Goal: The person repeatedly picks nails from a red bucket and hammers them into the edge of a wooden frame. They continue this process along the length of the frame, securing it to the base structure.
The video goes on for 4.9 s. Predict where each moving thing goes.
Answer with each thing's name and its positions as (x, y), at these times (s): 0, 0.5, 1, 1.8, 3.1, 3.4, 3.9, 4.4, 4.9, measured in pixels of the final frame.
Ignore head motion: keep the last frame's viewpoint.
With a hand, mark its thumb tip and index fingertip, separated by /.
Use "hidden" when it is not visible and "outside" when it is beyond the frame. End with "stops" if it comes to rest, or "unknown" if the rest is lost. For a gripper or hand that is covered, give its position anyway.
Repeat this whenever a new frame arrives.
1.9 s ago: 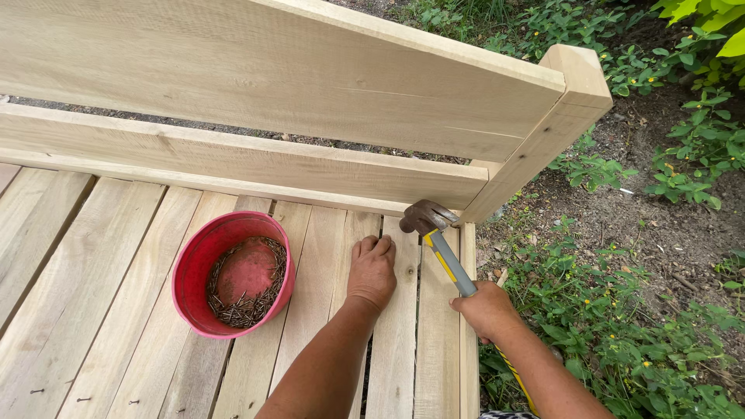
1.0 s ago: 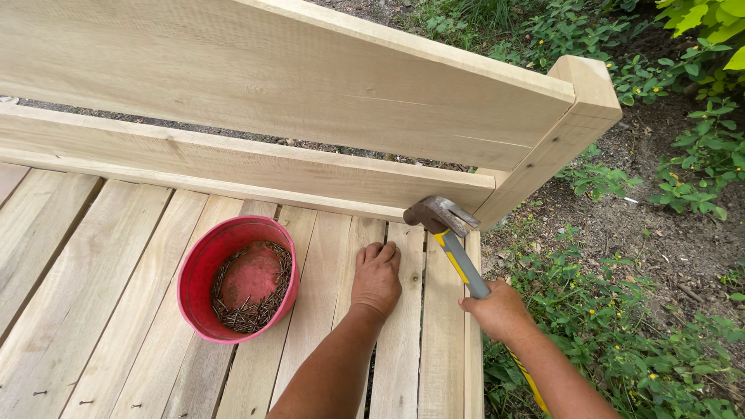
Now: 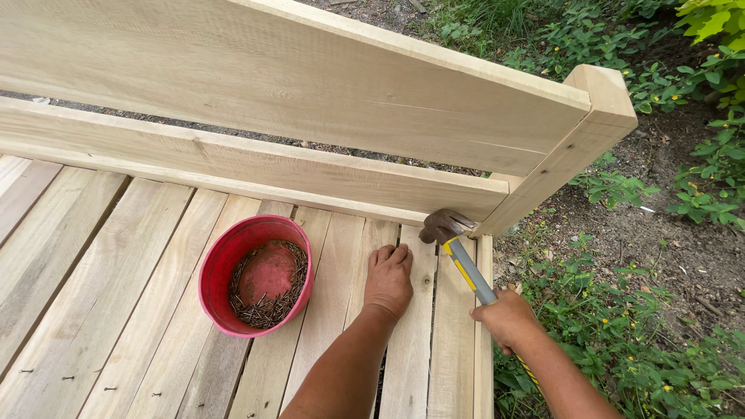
claw hammer with grey and yellow handle: (482, 291) (459, 304) (451, 299) stops
left hand: (402, 272)/(409, 252) (295, 239)/(301, 230) (302, 279)/(310, 262) (298, 295)/(309, 260) (271, 308)/(252, 280) (260, 290)/(262, 284) (271, 292)/(276, 285) (254, 277)/(256, 267) (272, 266)/(285, 254)
right hand: (472, 311)/(490, 305) (452, 325)/(464, 317) (445, 321)/(456, 309) stops

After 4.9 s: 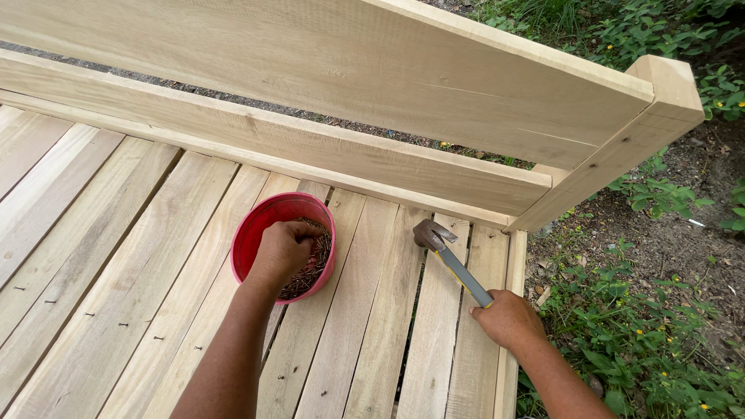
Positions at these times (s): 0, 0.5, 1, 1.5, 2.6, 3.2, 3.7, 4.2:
claw hammer with grey and yellow handle: (480, 294) (483, 295) (484, 292) (491, 290) (484, 275) (478, 276) (468, 274) (469, 272)
small metal nail: hidden (390, 208) (409, 213) (414, 215) (416, 214) (409, 214) stops
left hand: (308, 241)/(321, 231) (386, 209)/(389, 204) (404, 215)/(406, 213) (413, 219)/(412, 217) (415, 217)/(413, 217) (407, 245)/(409, 236) (403, 252)/(410, 238) (403, 253)/(410, 238)
right hand: (473, 312)/(485, 302) (471, 312)/(484, 305) (472, 307)/(487, 304) (475, 303)/(491, 306) (465, 285)/(480, 290) (461, 287)/(475, 291) (456, 287)/(466, 288) (457, 286)/(466, 284)

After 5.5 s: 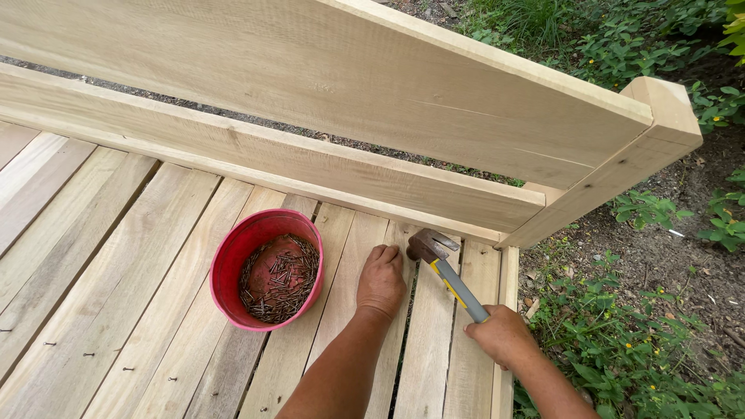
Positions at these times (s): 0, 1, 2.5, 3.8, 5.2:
claw hammer with grey and yellow handle: (474, 307) (479, 285) (481, 283) (476, 289) (461, 284)
left hand: (394, 270)/(400, 254) (393, 270)/(400, 254) (378, 268)/(382, 251) (385, 275)/(383, 244) (384, 275)/(384, 247)
right hand: (466, 328)/(476, 318) (466, 303)/(475, 297) (494, 295)/(491, 286) (459, 302)/(471, 301) (450, 299)/(459, 298)

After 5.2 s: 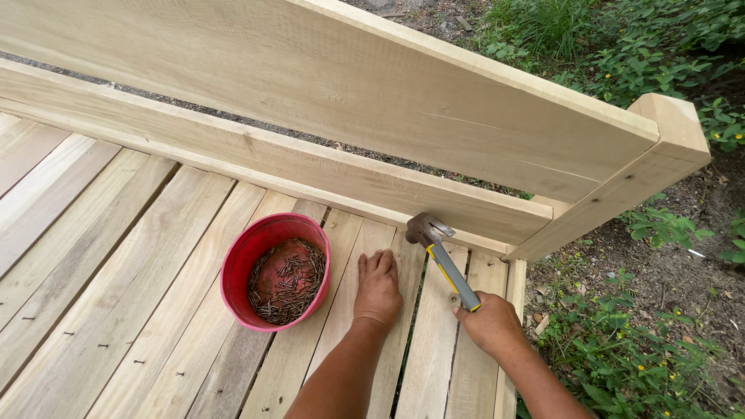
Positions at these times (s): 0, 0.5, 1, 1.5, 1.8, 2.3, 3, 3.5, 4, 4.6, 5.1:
claw hammer with grey and yellow handle: (467, 294) (473, 285) (453, 279) (436, 280) (432, 280) (430, 287) (427, 287) (424, 291) stops
red bucket of nails: (276, 272) (276, 272) (276, 272) (276, 272) (276, 270) (246, 249) (195, 250) (194, 243) stops
left hand: (390, 282)/(390, 254) (385, 287)/(385, 258) (387, 288)/(391, 270) (349, 258)/(357, 243) (321, 267)/(305, 241) (288, 244)/(288, 232) (248, 295)/(208, 262) (238, 287)/(240, 281) (230, 259)/(234, 250) (235, 268)/(230, 262) (248, 268)/(247, 256)
right hand: (454, 310)/(464, 309) (465, 302)/(474, 298) (447, 297)/(457, 291) (425, 295)/(438, 289) (420, 293)/(433, 296) (417, 300)/(431, 302) (415, 300)/(430, 310) (411, 304)/(424, 313) stops

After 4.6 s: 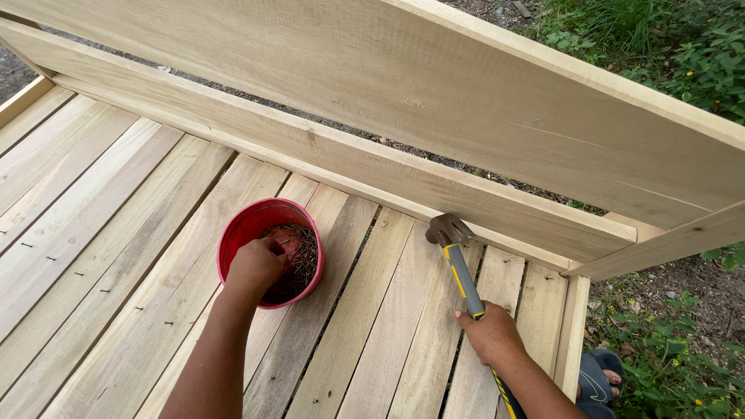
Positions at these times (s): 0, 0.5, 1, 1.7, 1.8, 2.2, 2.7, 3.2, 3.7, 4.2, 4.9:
claw hammer with grey and yellow handle: (473, 300) (473, 301) (474, 299) (472, 300) (472, 302) (480, 294) (482, 298) (489, 297) (501, 298) (501, 296) (497, 290)
small metal nail: hidden hidden (287, 241) (284, 236) (285, 234) (349, 212) (425, 228) (426, 229) (428, 231) (431, 231) (425, 232)
left hand: (287, 259)/(281, 252) (299, 260)/(298, 247) (287, 242)/(289, 228) (276, 240)/(284, 232) (278, 234)/(283, 225) (347, 212)/(347, 207) (420, 226)/(422, 224) (422, 232)/(425, 229) (425, 234)/(428, 231) (429, 233)/(430, 229) (417, 251)/(417, 249)
right hand: (455, 313)/(468, 321) (456, 312)/(469, 322) (457, 313)/(469, 318) (455, 311)/(467, 318) (456, 313)/(469, 320) (467, 309)/(485, 315) (469, 313)/(481, 313) (472, 306)/(485, 313) (483, 307)/(500, 313) (482, 305)/(500, 311) (478, 298)/(492, 305)

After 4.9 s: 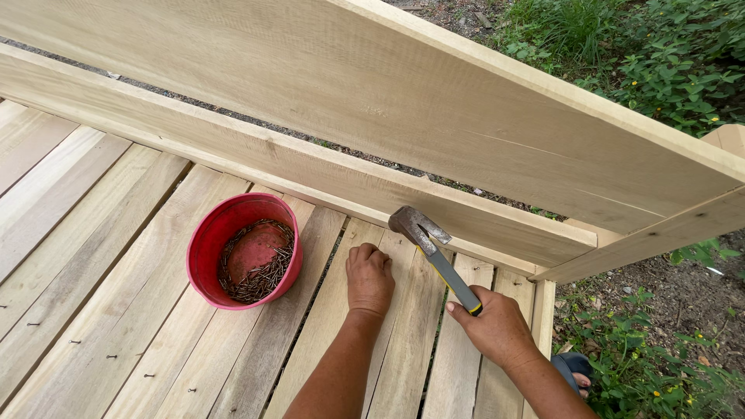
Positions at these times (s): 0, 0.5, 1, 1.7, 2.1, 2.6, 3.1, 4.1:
claw hammer with grey and yellow handle: (468, 298) (459, 298) (449, 299) (434, 312) (436, 313) (434, 312) (404, 300) (414, 308)
left hand: (388, 261)/(387, 259) (388, 262)/(388, 260) (387, 262)/(388, 260) (381, 272)/(390, 260) (383, 277)/(390, 259) (333, 233)/(334, 229) (289, 260)/(298, 242) (262, 253)/(266, 241)
right hand: (449, 308)/(464, 313) (447, 312)/(459, 314) (436, 315)/(449, 321) (416, 319)/(438, 316) (414, 320)/(431, 325) (413, 322)/(429, 328) (390, 317)/(405, 316) (399, 328)/(416, 320)

